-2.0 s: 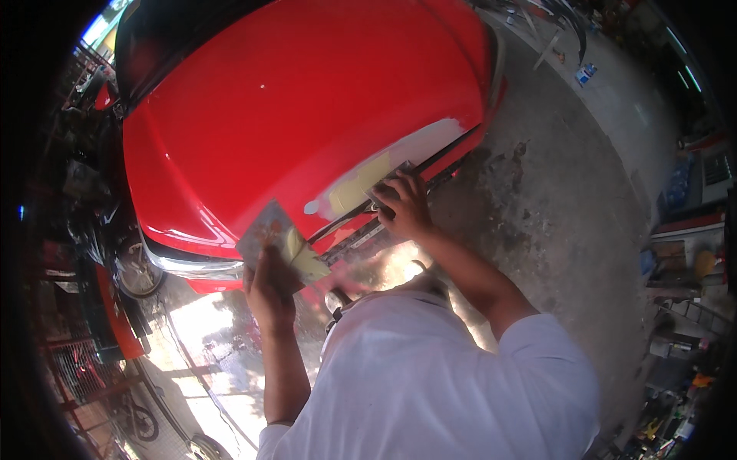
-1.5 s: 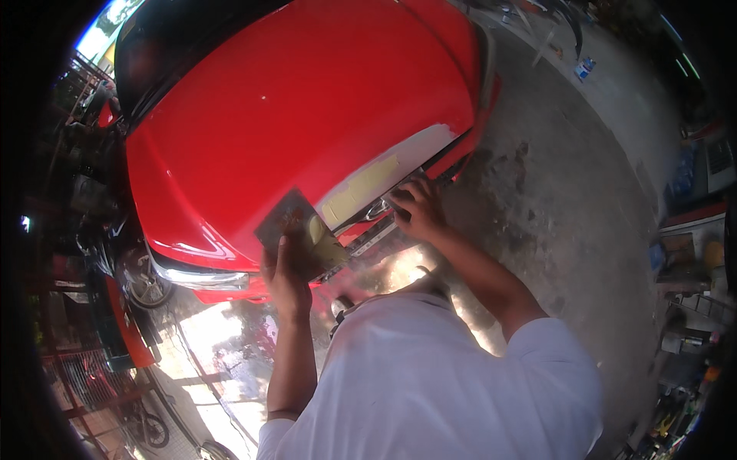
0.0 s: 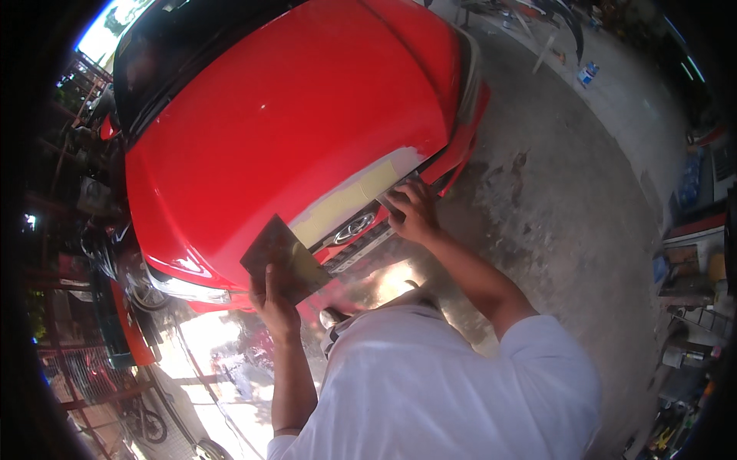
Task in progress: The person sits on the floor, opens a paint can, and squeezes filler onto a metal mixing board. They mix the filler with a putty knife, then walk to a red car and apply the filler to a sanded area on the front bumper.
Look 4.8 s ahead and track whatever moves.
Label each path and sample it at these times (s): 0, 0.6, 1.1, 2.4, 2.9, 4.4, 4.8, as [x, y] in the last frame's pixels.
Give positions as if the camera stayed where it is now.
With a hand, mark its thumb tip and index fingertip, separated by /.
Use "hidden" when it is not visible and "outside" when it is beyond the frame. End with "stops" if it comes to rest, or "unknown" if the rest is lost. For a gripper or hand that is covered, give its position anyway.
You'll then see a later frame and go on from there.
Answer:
square metal mixing board: [284, 260] [300, 255] [304, 250] [248, 283] [232, 287] [225, 287] [227, 285]
metal putty spreader: [400, 192] [415, 160] [399, 161] [370, 198] [361, 226] [301, 236] [308, 256]
left hand: [268, 266]/[266, 249] [284, 262]/[280, 247] [287, 255]/[281, 238] [230, 290]/[232, 275] [215, 294]/[215, 279] [211, 293]/[213, 278] [216, 291]/[218, 276]
right hand: [391, 211]/[388, 191] [411, 180]/[411, 157] [395, 186]/[390, 165] [362, 221]/[358, 201] [349, 247]/[345, 228] [299, 260]/[289, 243] [305, 281]/[294, 264]

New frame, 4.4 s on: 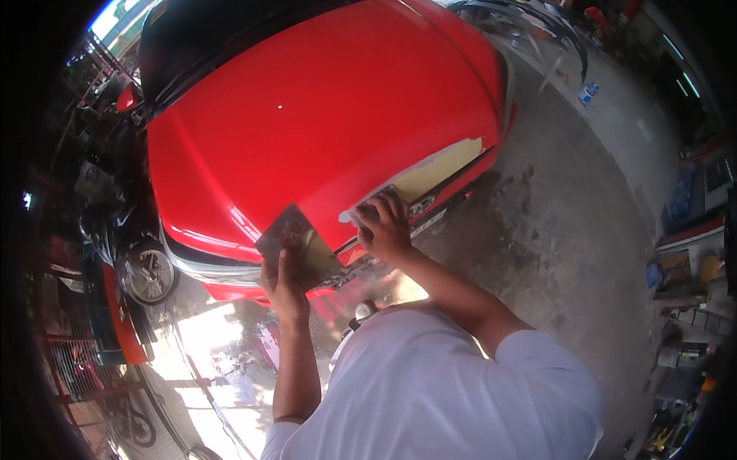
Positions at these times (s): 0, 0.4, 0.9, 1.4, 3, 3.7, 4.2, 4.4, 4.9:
square metal mixing board: [299, 247] [301, 246] [287, 229] [285, 253] [331, 232] [377, 215] [413, 193] [441, 173] [437, 164]
metal putty spreader: [373, 207] [385, 224] [370, 228] [386, 239] [428, 200] [451, 180] [477, 182] [492, 189] [462, 215]
left hand: [281, 252]/[282, 238] [289, 251]/[289, 236] [276, 242]/[274, 222] [272, 261]/[271, 243] [318, 235]/[313, 219] [364, 216]/[356, 203] [403, 191]/[399, 179] [431, 177]/[430, 170] [432, 166]/[427, 156]
right hand: [367, 233]/[360, 213] [378, 251]/[370, 232] [367, 256]/[355, 239] [376, 258]/[370, 238] [416, 224]/[418, 202] [441, 198]/[445, 180] [474, 199]/[473, 177] [496, 222]/[489, 192] [466, 228]/[457, 207]

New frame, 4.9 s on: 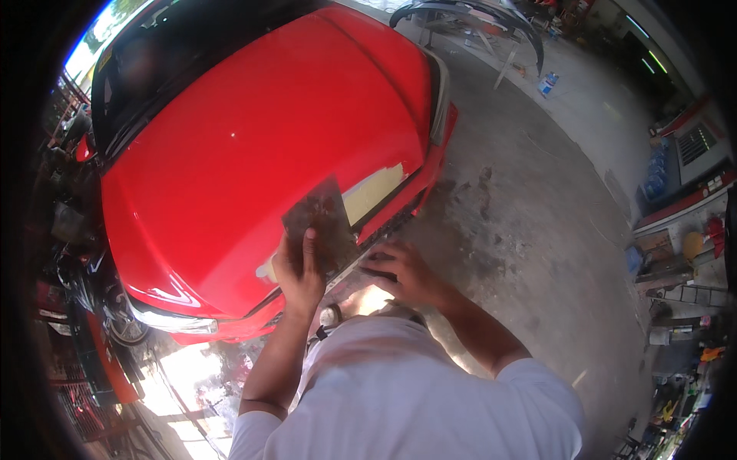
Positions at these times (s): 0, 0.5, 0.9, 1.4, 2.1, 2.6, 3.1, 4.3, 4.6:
square metal mixing board: [320, 224] [288, 249] [284, 260] [260, 262] [245, 262] [234, 267] [230, 272] [209, 273] [234, 272]
metal putty spreader: [373, 262] [400, 195] [406, 194] [393, 201] [353, 203] [339, 219] [330, 236] [294, 268] [284, 303]
left hand: [311, 231]/[311, 216] [277, 254]/[276, 239] [271, 262]/[270, 248] [247, 266]/[248, 253] [230, 265]/[233, 254] [220, 271]/[222, 260] [215, 275]/[218, 265] [197, 278]/[201, 268] [217, 274]/[225, 263]
right hand: [379, 274]/[367, 254] [394, 211]/[394, 192] [398, 209]/[397, 192] [388, 218]/[382, 202] [350, 230]/[342, 210] [336, 247]/[328, 227] [327, 263]/[318, 244] [292, 296]/[283, 283] [281, 336]/[273, 310]

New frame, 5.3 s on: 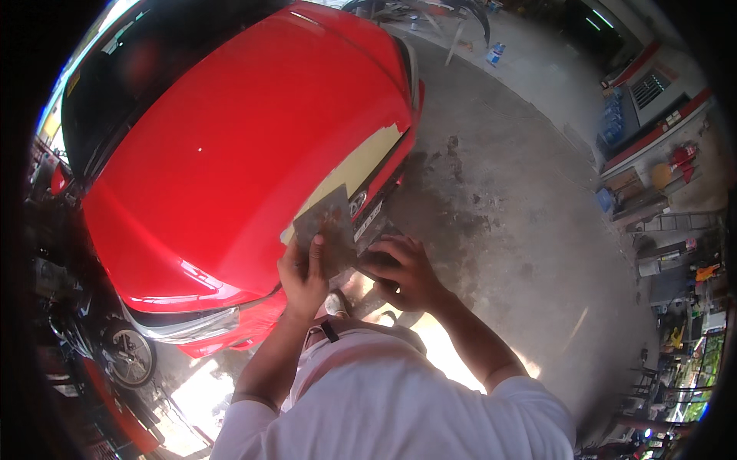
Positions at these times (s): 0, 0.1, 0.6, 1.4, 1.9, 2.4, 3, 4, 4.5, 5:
square metal mixing board: [325, 232] [285, 224] [216, 243] [221, 207] [222, 210] [223, 209] [219, 209] [215, 221] [217, 227] [286, 222]
metal putty spreader: [375, 255] [367, 256] [334, 255] [409, 164] [404, 128] [401, 131] [382, 155] [326, 214] [289, 259] [318, 243]
left hand: [316, 238]/[317, 225] [271, 234]/[271, 218] [199, 246]/[202, 231] [201, 208]/[205, 199] [203, 210]/[207, 203] [204, 209]/[207, 202] [201, 209]/[205, 199] [199, 221]/[204, 209] [200, 226]/[205, 212] [266, 218]/[276, 209]
right hand: [378, 283]/[363, 261] [367, 277]/[355, 255] [321, 273]/[320, 255] [414, 173]/[413, 152] [409, 135]/[400, 119] [404, 140]/[397, 121] [383, 168]/[378, 143] [319, 228]/[321, 198] [290, 273]/[285, 244] [319, 273]/[305, 253]

